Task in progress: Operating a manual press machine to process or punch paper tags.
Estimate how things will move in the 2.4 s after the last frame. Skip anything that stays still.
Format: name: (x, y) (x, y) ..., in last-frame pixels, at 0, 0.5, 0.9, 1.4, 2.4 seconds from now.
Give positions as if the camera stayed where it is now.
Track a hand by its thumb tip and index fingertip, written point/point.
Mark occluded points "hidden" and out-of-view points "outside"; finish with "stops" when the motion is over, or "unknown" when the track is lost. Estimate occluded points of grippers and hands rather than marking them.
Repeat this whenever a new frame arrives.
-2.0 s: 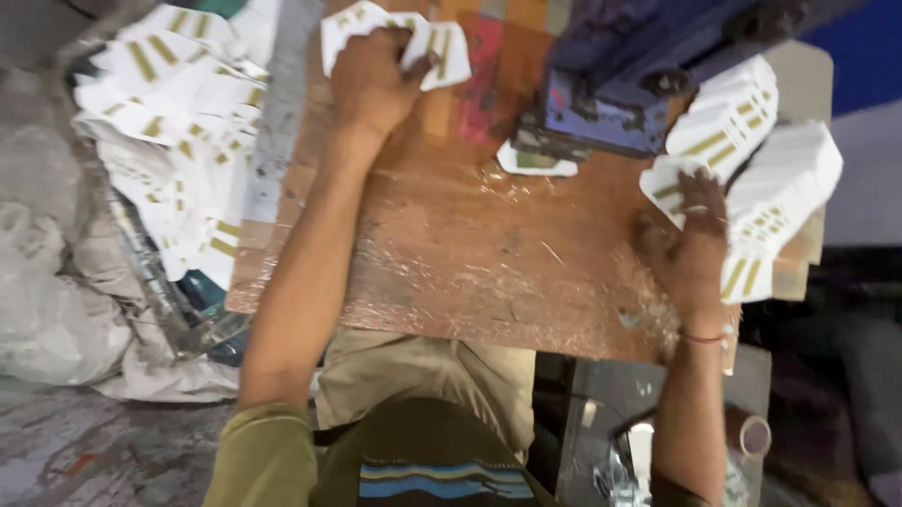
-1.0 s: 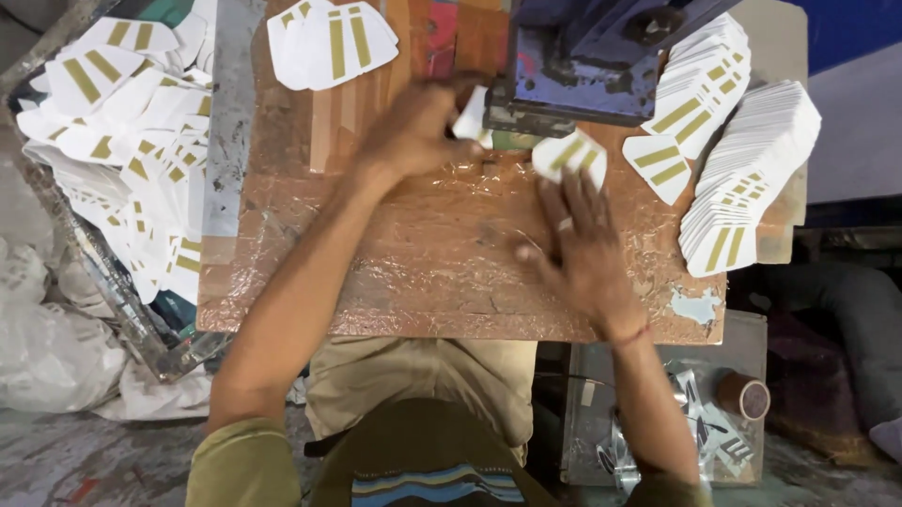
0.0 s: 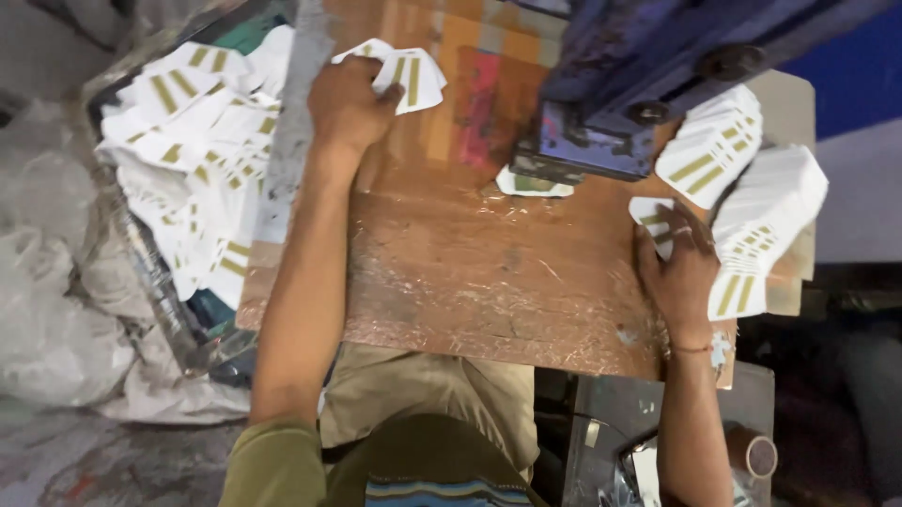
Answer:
white tag with gold stripes: (409, 79) (385, 80) (385, 80) hidden hidden
white tag with gold stripes: (533, 183) (533, 183) (510, 152) (446, 85) (426, 80)
white tag with gold stripes: (655, 223) (548, 235) (596, 192) (544, 184) (538, 179)
left hand: (396, 85)/(385, 67) (479, 171)/(485, 92) (508, 179)/(509, 137) (428, 94)/(415, 82) (422, 79)/(407, 68)
right hand: (643, 227)/(659, 209) (529, 294)/(543, 254) (536, 271)/(559, 207) (497, 280)/(510, 214) (486, 271)/(504, 199)

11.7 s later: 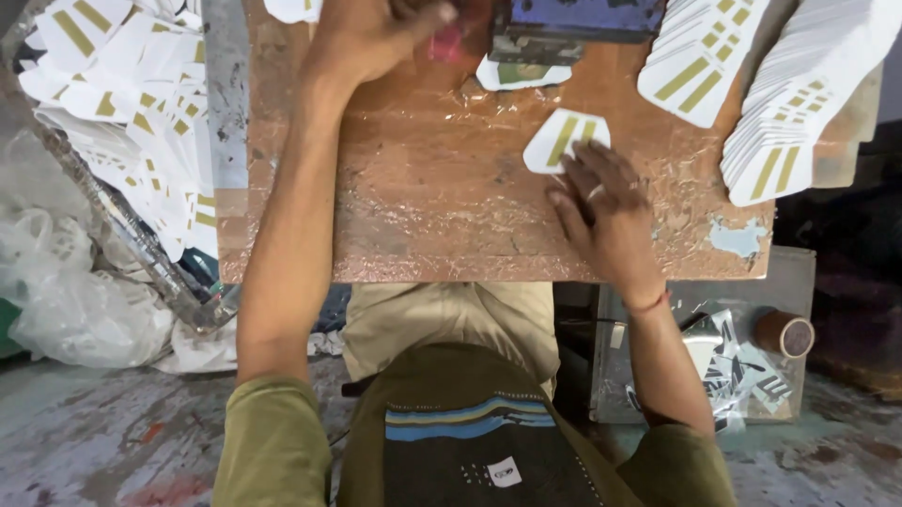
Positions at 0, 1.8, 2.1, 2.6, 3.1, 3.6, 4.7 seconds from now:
white tag with gold stripes: (567, 141) (522, 71) (516, 61) hidden hidden hidden hidden
white tag with gold stripes: (685, 85) (555, 137) (551, 133) (526, 65) (533, 73) (533, 73) (414, 4)
white tag with gold stripes: hidden (683, 84) (683, 84) (683, 84) (693, 76) (643, 128) (517, 62)
left hand: (442, 21)/(429, 10) (439, 31)/outside (499, 99)/(476, 9) unknown
right hand: (552, 193)/(565, 164) (556, 189)/(572, 156) (518, 243)/(535, 167) (486, 179)/(491, 104) (624, 135)/(642, 93) (622, 167)/(629, 146) (487, 172)/(497, 95)

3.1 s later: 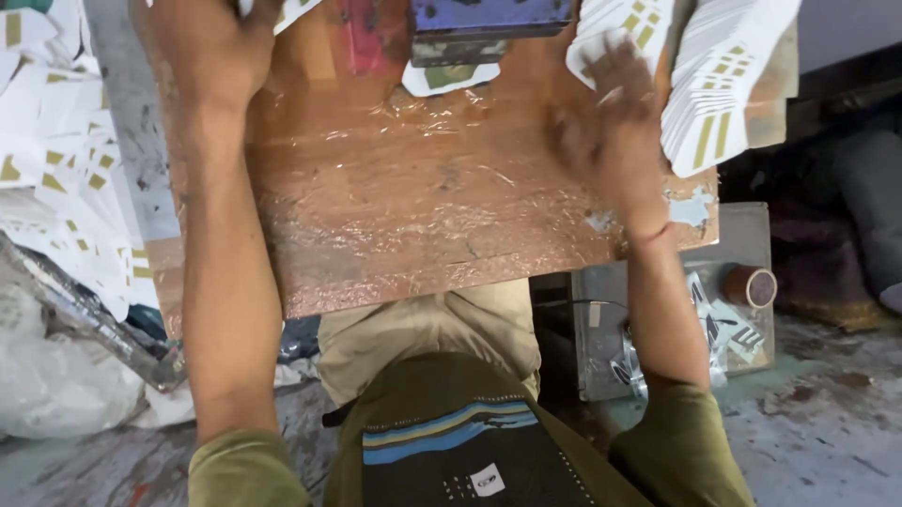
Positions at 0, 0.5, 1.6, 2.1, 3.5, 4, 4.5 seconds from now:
white tag with gold stripes: (450, 76) (450, 76) (317, 21) (324, 16) hidden hidden hidden
white tag with gold stripes: (599, 59) (562, 115) (430, 66) (433, 59) (438, 61) (390, 32) (335, 16)
white tag with gold stripes: hidden (604, 38) (604, 38) (604, 38) (486, 115) (504, 45) (442, 58)
right hand: (549, 122)/(558, 80) (554, 154)/(557, 132) (423, 178)/(421, 100) (416, 173)/(410, 101) (486, 178)/(488, 140) (462, 151)/(474, 70) (430, 169)/(423, 99)

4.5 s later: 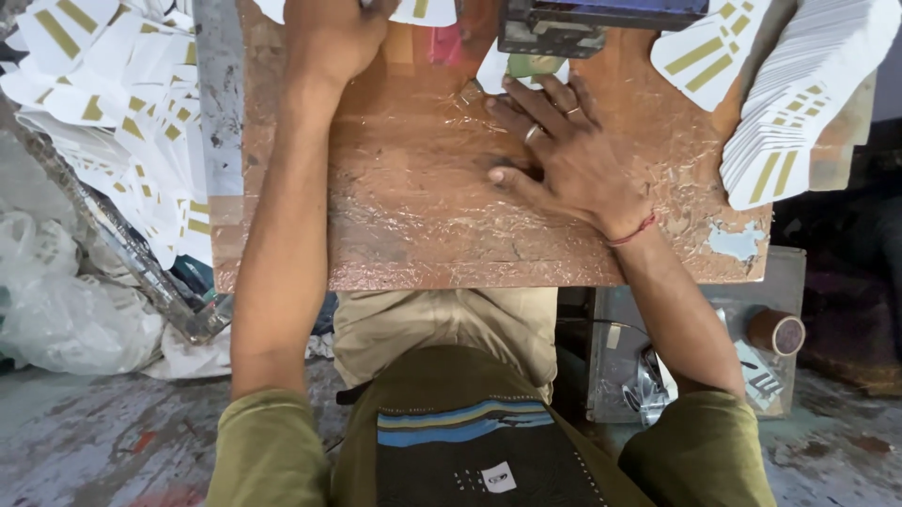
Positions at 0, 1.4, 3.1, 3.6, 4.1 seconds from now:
white tag with gold stripes: (699, 66) (559, 137) (519, 64) (519, 77) (519, 77)
white tag with gold stripes: hidden (680, 91) (680, 91) (680, 86) (564, 139)
left hand: (383, 2)/outside (419, 31)/outside unknown
right hand: (491, 175)/(496, 105) (543, 194)/(555, 159) (481, 173)/(486, 102) (653, 117)/(683, 74) (557, 184)/(568, 161)

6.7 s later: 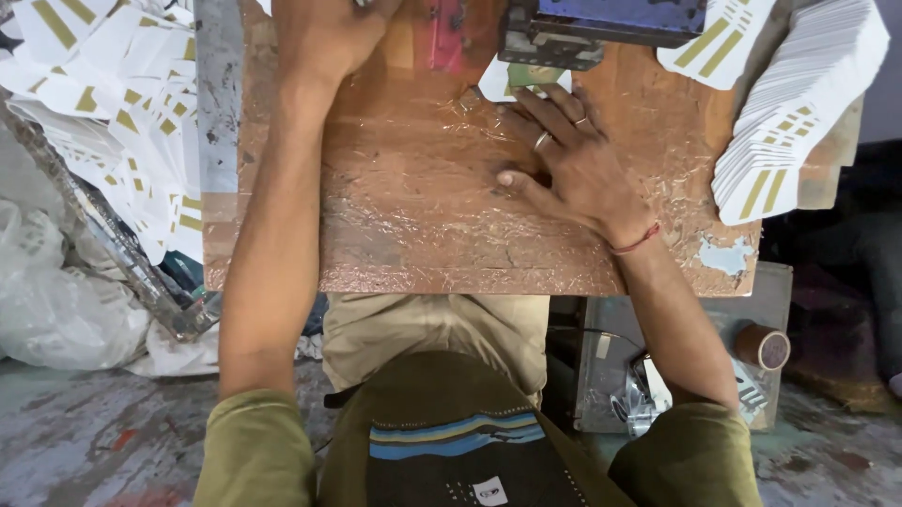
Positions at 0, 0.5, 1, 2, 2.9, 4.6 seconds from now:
white tag with gold stripes: (524, 80) (513, 86) (513, 86) outside outside hidden
white tag with gold stripes: (705, 49) (679, 45) (592, 136) (517, 72) (525, 72) outside
white tag with gold stripes: hidden hidden (679, 93) (679, 93) (559, 131) (523, 79)
white tag with gold stripes: hidden hidden (696, 39) (696, 39) (696, 39) (571, 132)
right hand: (498, 176)/(505, 110) (662, 99)/(669, 81) (604, 167)/(608, 147) (483, 182)/(489, 109) (558, 183)/(565, 150) (587, 163)/(591, 141)

